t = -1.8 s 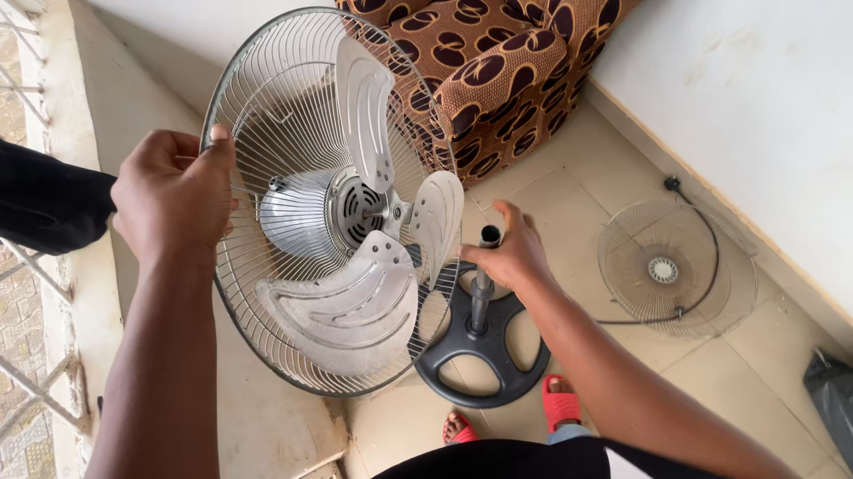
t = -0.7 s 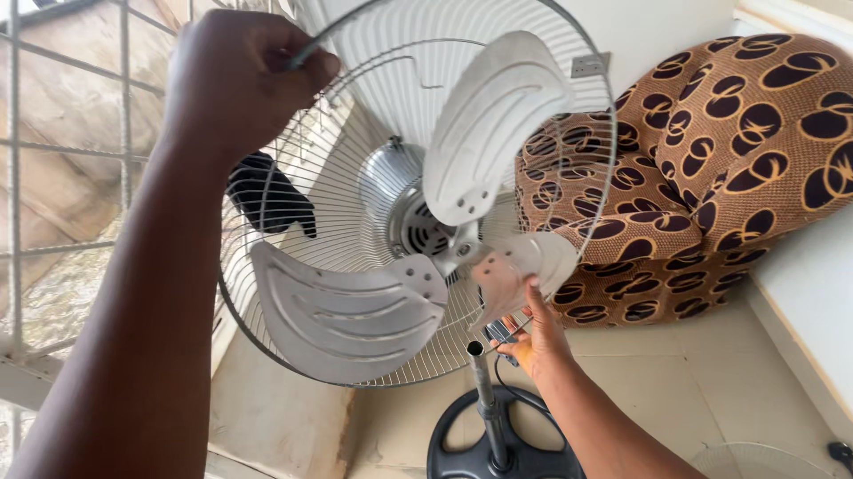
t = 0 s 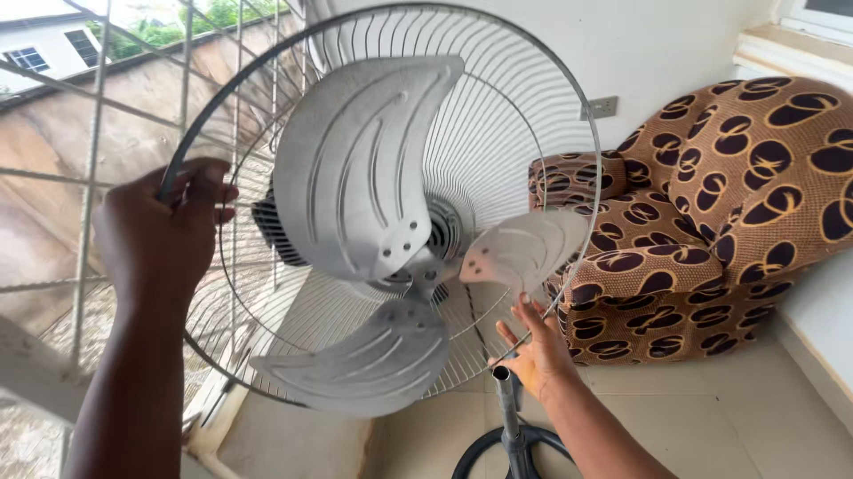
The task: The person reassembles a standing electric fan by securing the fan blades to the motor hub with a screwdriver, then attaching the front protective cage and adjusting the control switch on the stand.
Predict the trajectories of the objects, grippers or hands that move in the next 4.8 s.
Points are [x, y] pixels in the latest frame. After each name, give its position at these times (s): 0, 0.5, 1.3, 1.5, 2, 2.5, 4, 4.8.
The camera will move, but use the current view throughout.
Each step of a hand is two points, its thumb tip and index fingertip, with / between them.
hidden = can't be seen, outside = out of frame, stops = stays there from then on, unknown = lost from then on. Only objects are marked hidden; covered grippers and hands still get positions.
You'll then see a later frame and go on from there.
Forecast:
fan head with metal blades and rear cage: [416, 237] [410, 211] [485, 277] [485, 274] [484, 282] [484, 273] [522, 262] [538, 265]
left hand: [212, 167]/[218, 164] [168, 112]/[175, 110] [350, 162]/[348, 169] [366, 158]/[355, 167] [383, 214]/[367, 161] [318, 282]/[326, 259] [378, 206]/[380, 211] [379, 213]/[385, 221]
right hand: [524, 301]/[530, 300] [537, 281]/[543, 275] [569, 349]/[560, 351] [562, 350]/[555, 356] [567, 353]/[562, 357] [556, 354]/[559, 359] [634, 411]/[673, 377] [672, 419]/[685, 397]

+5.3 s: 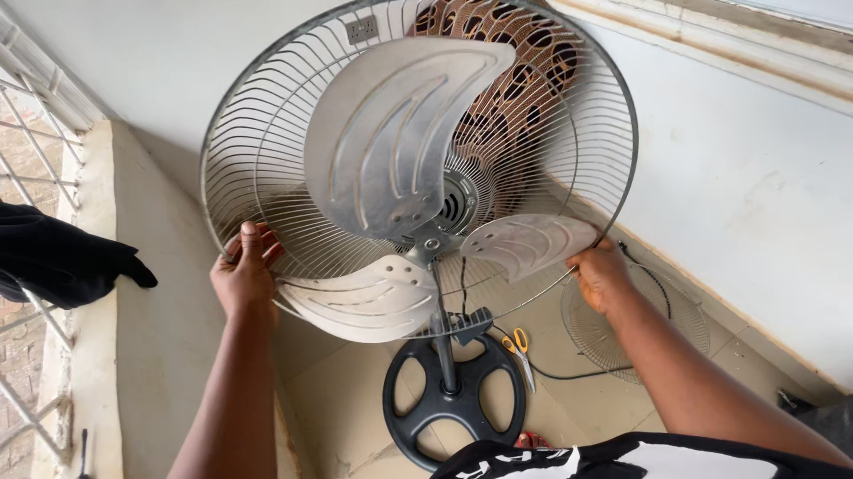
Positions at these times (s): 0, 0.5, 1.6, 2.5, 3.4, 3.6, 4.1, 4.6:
fan head with metal blades and rear cage: [433, 197] [426, 209] [425, 221] [311, 244] [336, 235] [332, 364] stops
black knob screw: hidden hidden [651, 330] [651, 330] [651, 330] [651, 330] [651, 330] [631, 345]
left hand: [246, 222]/[259, 225] [254, 233]/[267, 235] [257, 272]/[229, 280] [416, 413]/[393, 402] [421, 404]/[374, 403] [443, 386]/[426, 382] [522, 299]/[518, 312] [610, 311]/[606, 315]
right hand: [567, 257]/[564, 230] [558, 270]/[564, 249] [591, 269]/[583, 233] [479, 446]/[426, 391] [490, 319]/[476, 309] [499, 309]/[490, 301] [543, 281]/[552, 294] [624, 315]/[622, 320]

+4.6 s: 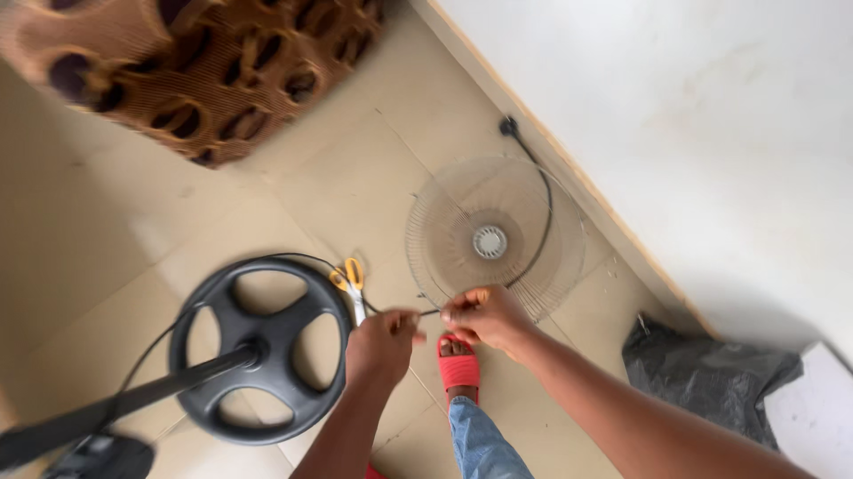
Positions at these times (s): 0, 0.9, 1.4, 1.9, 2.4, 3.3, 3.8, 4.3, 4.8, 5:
dark grey fan switch box: [107, 458] [107, 458] [107, 458] [107, 458] [80, 452] outside [50, 455] [61, 441] [28, 459] [25, 463]
black knob screw: [490, 298] [473, 298] [389, 270] [196, 316] [192, 331] [232, 315] hidden hidden hidden hidden
left hand: [416, 323]/[416, 320] [376, 292]/[378, 286] [305, 308]/[309, 299] [151, 396]/[167, 391] [152, 351]/[179, 331] [171, 365]/[116, 380] [149, 380]/[93, 396] [157, 380]/[114, 389] [130, 381]/[80, 399] [119, 387]/[41, 406]
right hand: [447, 315]/[446, 318] [467, 296]/[463, 292] [380, 255]/[377, 260] [188, 313]/[177, 313] [161, 359]/[172, 340] [205, 320]/[188, 311] [175, 318]/[158, 326] [188, 315]/[172, 318] [156, 315]/[143, 319] [139, 328]/[126, 333]

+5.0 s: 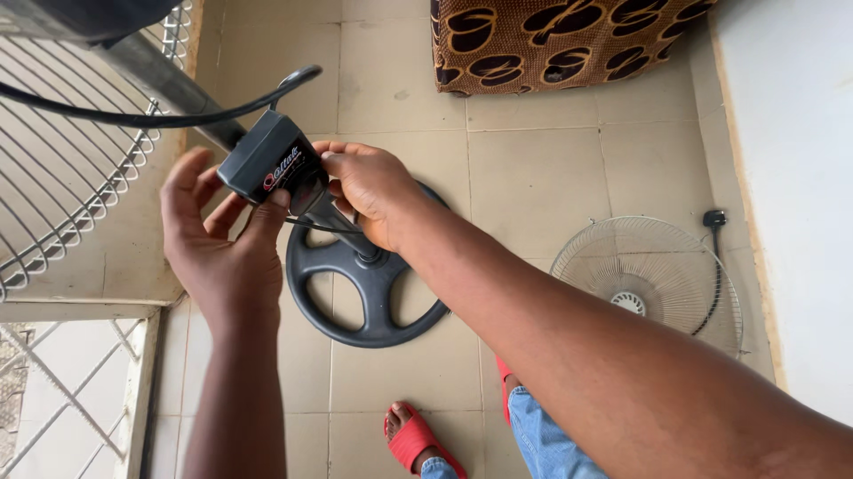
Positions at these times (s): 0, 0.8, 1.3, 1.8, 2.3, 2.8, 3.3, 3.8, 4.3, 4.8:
dark grey fan switch box: [272, 161] [255, 200] [220, 211] [229, 192] [175, 189] [174, 190] [194, 207] [177, 230] [216, 284] [254, 293]
black knob screw: hidden hidden hidden hidden hidden hidden hidden hidden [310, 187] [324, 227]
left hand: [288, 190]/[216, 151] [267, 227]/[203, 178] [266, 176]/[147, 198] [269, 159]/[177, 173] [243, 153]/[140, 134] [220, 156]/[136, 147] [247, 180]/[155, 164] [233, 203]/[129, 187] [207, 259]/[157, 238] [151, 263]/[255, 247]
right hand: [319, 156]/[303, 152] [284, 234]/[291, 185] [320, 233]/[281, 207] [294, 204]/[257, 164] [258, 225]/[268, 175] [264, 219]/[272, 177] [282, 256]/[282, 199] [290, 237]/[274, 182] [328, 193]/[306, 166] [321, 208]/[317, 214]

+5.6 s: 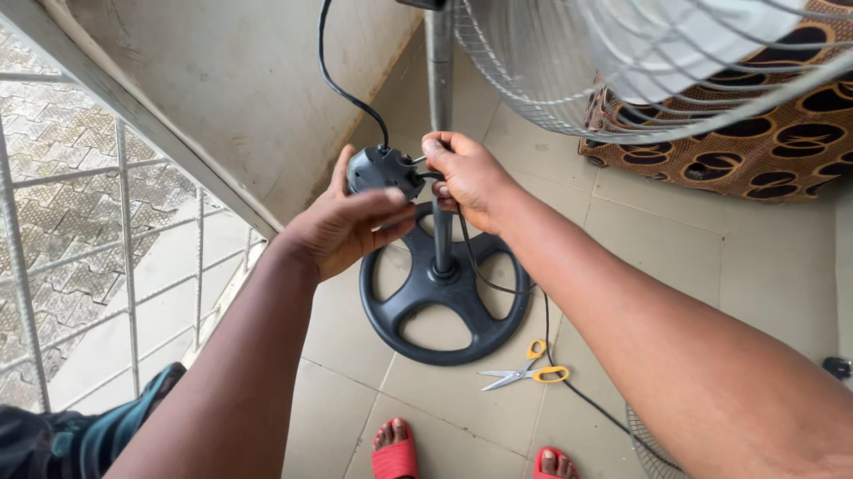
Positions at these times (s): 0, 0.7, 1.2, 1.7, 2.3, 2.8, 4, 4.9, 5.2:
dark grey fan switch box: [384, 177] [365, 145] [387, 127] [386, 138] [389, 139] [380, 142] [375, 144] [381, 149] [383, 147]
black knob screw: [429, 153] [464, 138] [453, 133] [453, 138] [451, 142] [452, 133] [462, 129] [453, 142] [453, 148]
left hand: [387, 188]/[378, 153] [380, 176]/[380, 144] [404, 158]/[392, 119] [394, 174]/[394, 111] [393, 176]/[392, 101] [388, 176]/[385, 112] [386, 180]/[380, 113] [391, 182]/[385, 115] [396, 179]/[387, 116]
right hand: [429, 144]/[426, 147] [474, 125]/[466, 141] [457, 119]/[453, 128] [455, 126]/[456, 139] [452, 145]/[451, 131] [457, 137]/[456, 124] [466, 135]/[465, 121] [452, 142]/[449, 131] [456, 145]/[450, 135]

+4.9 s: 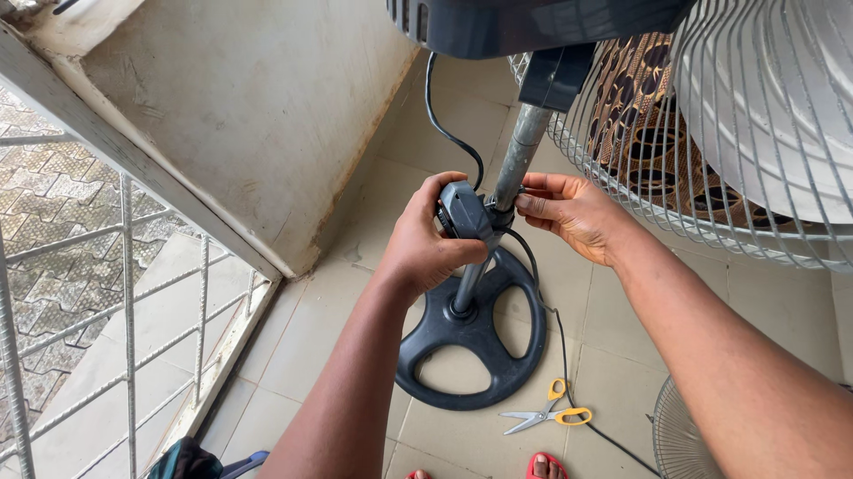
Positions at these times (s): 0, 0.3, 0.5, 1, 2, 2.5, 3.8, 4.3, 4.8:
dark grey fan switch box: [465, 214] [463, 211] [462, 200] [466, 196] [478, 186] [481, 188] [487, 183] stops
left hand: [481, 251]/[464, 178] [483, 246]/[462, 177] [483, 237]/[464, 169] [479, 234]/[466, 169] [508, 218]/[467, 156] [510, 222]/[468, 160] [524, 217]/[471, 156] stops
right hand: [521, 199]/[511, 185] [523, 201]/[511, 188] [522, 200]/[512, 188] [525, 202]/[514, 191] [518, 184]/[516, 202] [552, 155]/[527, 197] [541, 193]/[523, 185] [535, 155]/[547, 209] [544, 192]/[531, 192]

